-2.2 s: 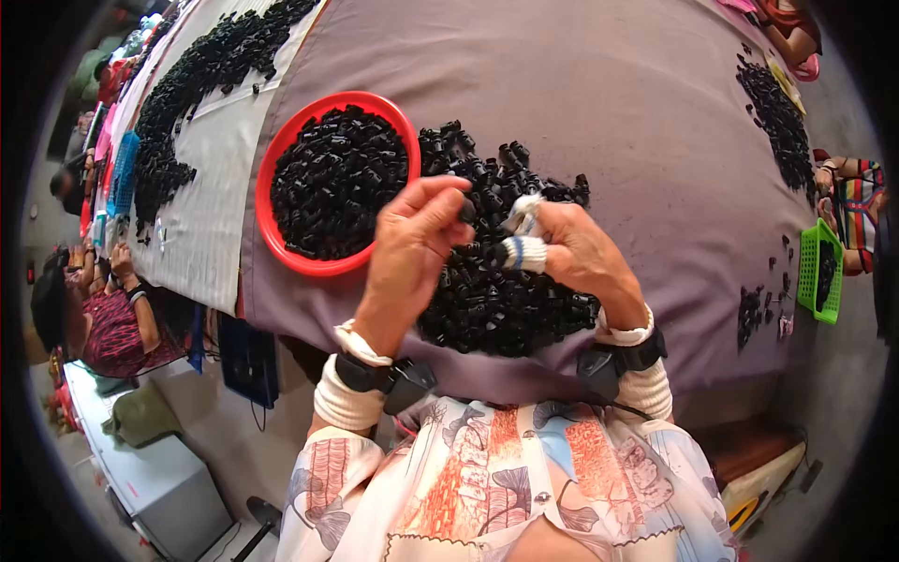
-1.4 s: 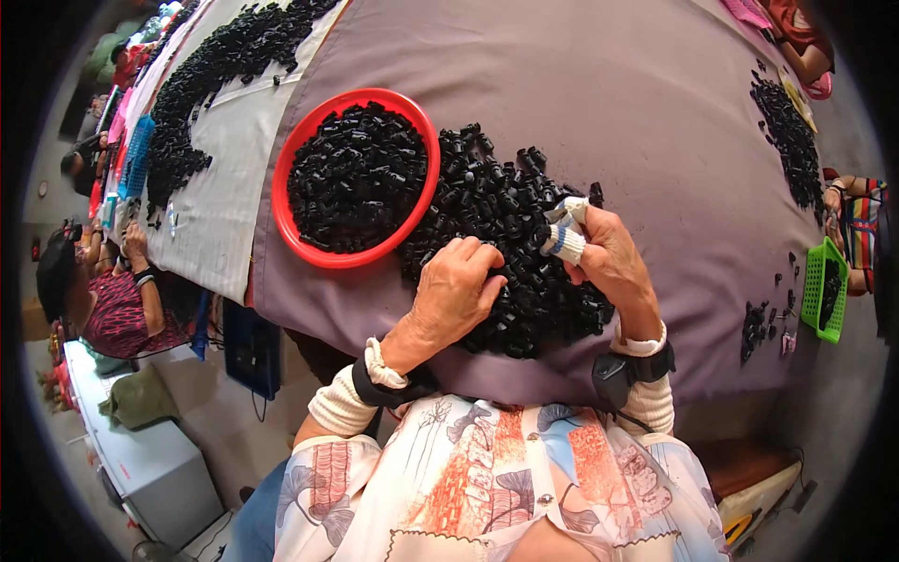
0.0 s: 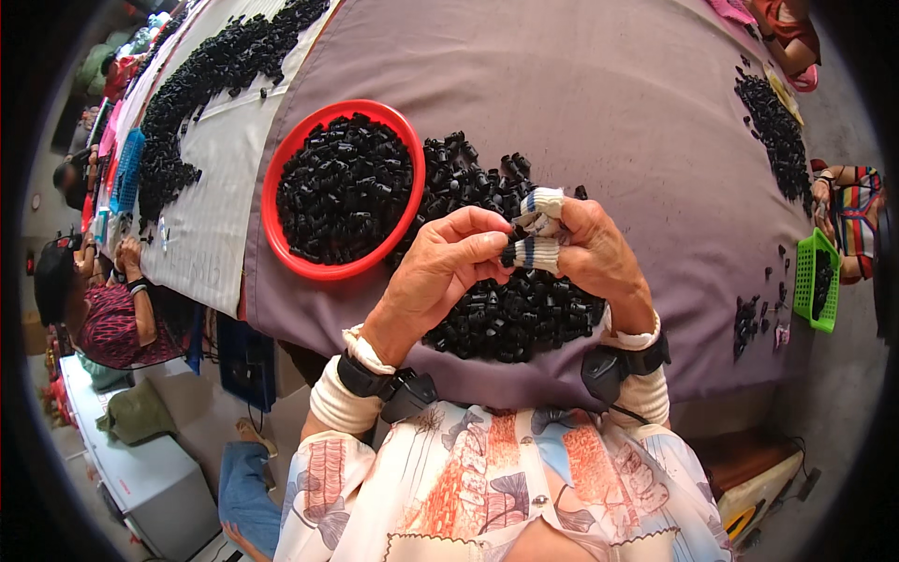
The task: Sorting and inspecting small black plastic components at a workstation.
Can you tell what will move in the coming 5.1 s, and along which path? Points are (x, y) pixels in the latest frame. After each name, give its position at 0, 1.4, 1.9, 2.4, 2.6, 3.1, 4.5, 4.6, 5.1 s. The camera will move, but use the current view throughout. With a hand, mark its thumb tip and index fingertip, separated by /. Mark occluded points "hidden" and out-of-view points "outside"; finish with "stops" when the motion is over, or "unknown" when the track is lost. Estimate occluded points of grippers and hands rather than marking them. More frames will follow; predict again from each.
small metal trimming blade: (531, 222) (515, 226) (514, 228) (515, 232) (519, 228) (516, 230) (508, 224) (511, 212) (511, 192)
left hand: (489, 235)/(500, 225) (485, 222)/(502, 205) (485, 225)/(501, 209) (490, 226)/(502, 211) (489, 225)/(501, 210) (490, 230)/(502, 214) (389, 190)/(391, 176) (343, 187)/(340, 170) (492, 254)/(489, 242)
right hand: (523, 249)/(522, 228) (495, 265)/(520, 245) (495, 264)/(520, 247) (502, 263)/(522, 250) (499, 265)/(521, 249) (493, 266)/(519, 249) (489, 249)/(502, 250) (497, 242)/(497, 242) (500, 220)/(487, 213)

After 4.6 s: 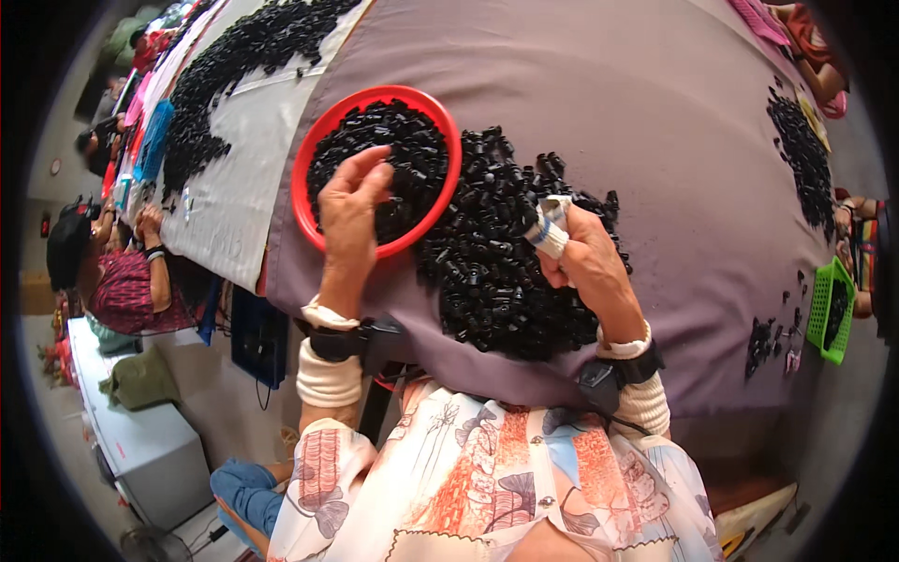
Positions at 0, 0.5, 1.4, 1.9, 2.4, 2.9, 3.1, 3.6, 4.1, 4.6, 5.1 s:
small black plastic component: hidden hidden hidden hidden hidden (516, 248) (526, 229) (542, 226) stops
small metal trimming blade: (549, 209) (551, 190) (563, 192) (571, 208) (618, 195) (604, 212) (577, 220) (570, 208) (573, 211) (561, 211) (551, 218)
left hand: (385, 167)/(384, 150) (528, 249)/(527, 236) (536, 264)/(539, 258) (543, 282)/(540, 276) (482, 249)/(482, 240) (511, 261)/(509, 247) (514, 236)/(522, 218) (524, 211)/(545, 211) (514, 206)/(540, 204) (518, 208)/(540, 196) (519, 210)/(540, 200)
right hand: (534, 237)/(533, 238) (538, 217)/(526, 208) (531, 215)/(538, 206) (524, 214)/(541, 208) (595, 213)/(584, 211) (582, 229)/(570, 228) (558, 238)/(554, 233) (536, 241)/(550, 217) (539, 245)/(554, 227) (532, 245)/(554, 234) (528, 257)/(549, 239)

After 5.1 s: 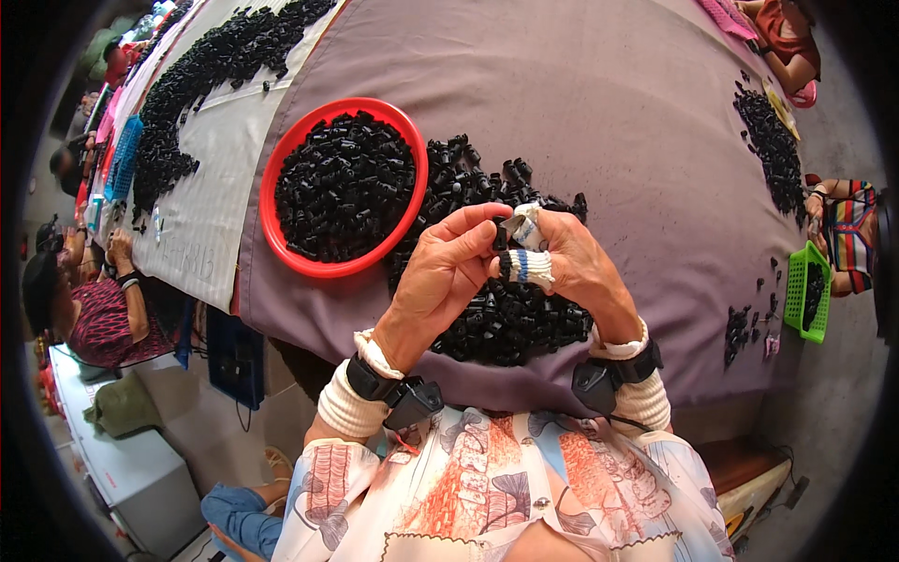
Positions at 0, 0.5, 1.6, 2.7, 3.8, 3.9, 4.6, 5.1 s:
small black plastic component: (500, 235) (504, 242) (505, 253) stops
small metal trimming blade: (515, 225) (516, 232) (515, 242) (525, 242) (526, 239) (526, 239) (522, 246) (523, 246)
left hand: (483, 220)/(503, 208) (489, 227)/(508, 216) (494, 235)/(509, 228) (500, 235)/(517, 225) (496, 234)/(510, 221) (494, 235)/(508, 221) (497, 239)/(511, 226) (502, 243)/(514, 228)
right hand: (495, 266)/(515, 245) (496, 271)/(514, 249) (496, 282)/(516, 267) (505, 281)/(525, 267) (505, 278)/(528, 271) (503, 280)/(528, 271) (502, 283)/(524, 272) (498, 280)/(519, 278)

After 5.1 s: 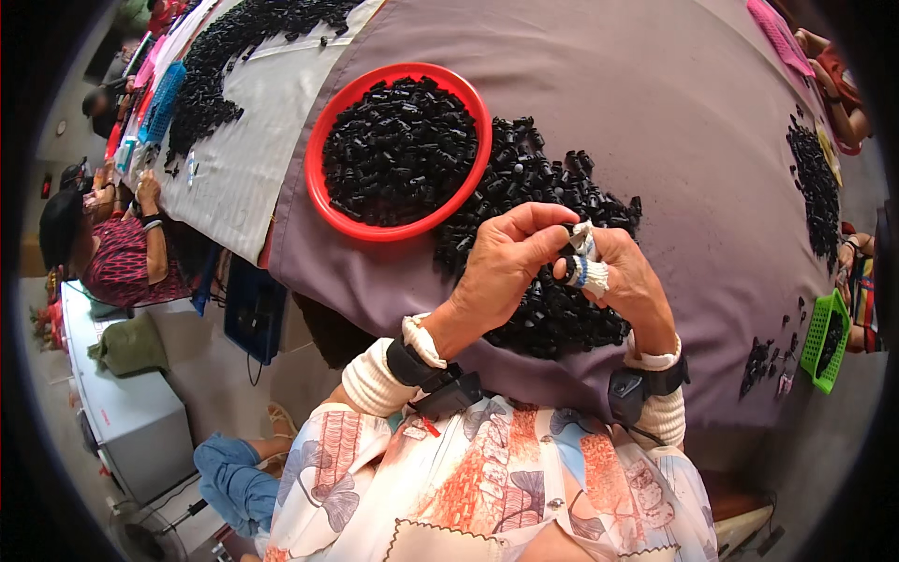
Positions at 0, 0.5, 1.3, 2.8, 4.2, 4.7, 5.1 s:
small black plastic component: (567, 242) (552, 237) (545, 232) (555, 237) stops
left hand: (560, 232)/(573, 219) (536, 222)/(553, 209) (529, 218)/(549, 206) (541, 226)/(550, 207) (550, 221)/(566, 208) stops
right hand: (551, 269)/(569, 271) (548, 267)/(562, 264) (543, 263)/(565, 264) (548, 257)/(561, 221) (553, 264)/(567, 245) (549, 266)/(570, 251) (551, 267)/(573, 255)

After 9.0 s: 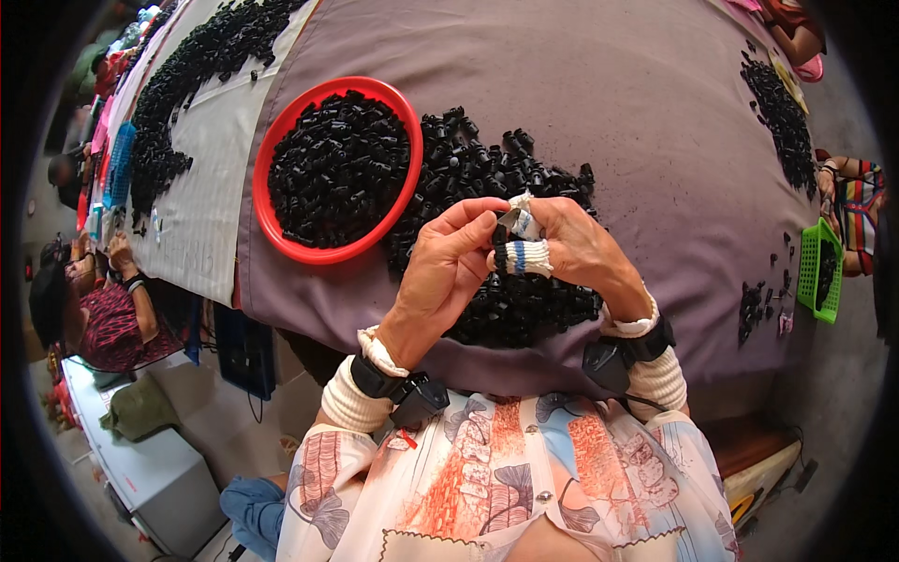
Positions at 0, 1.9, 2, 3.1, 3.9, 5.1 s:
small black plastic component: hidden hidden hidden hidden (495, 219) (520, 213)
small metal trimming blade: (511, 218) (549, 212) (549, 212) (550, 223) (525, 205) (538, 202)
left hand: (483, 212)/(502, 203) (488, 228)/(484, 216) (488, 227)/(485, 215) (487, 232)/(496, 224) (478, 208)/(498, 191) (499, 211)/(502, 207)
right hand: (498, 257)/(525, 240) (525, 235)/(541, 233) (524, 234)/(541, 233) (527, 247)/(545, 249) (507, 247)/(527, 232) (520, 232)/(524, 209)

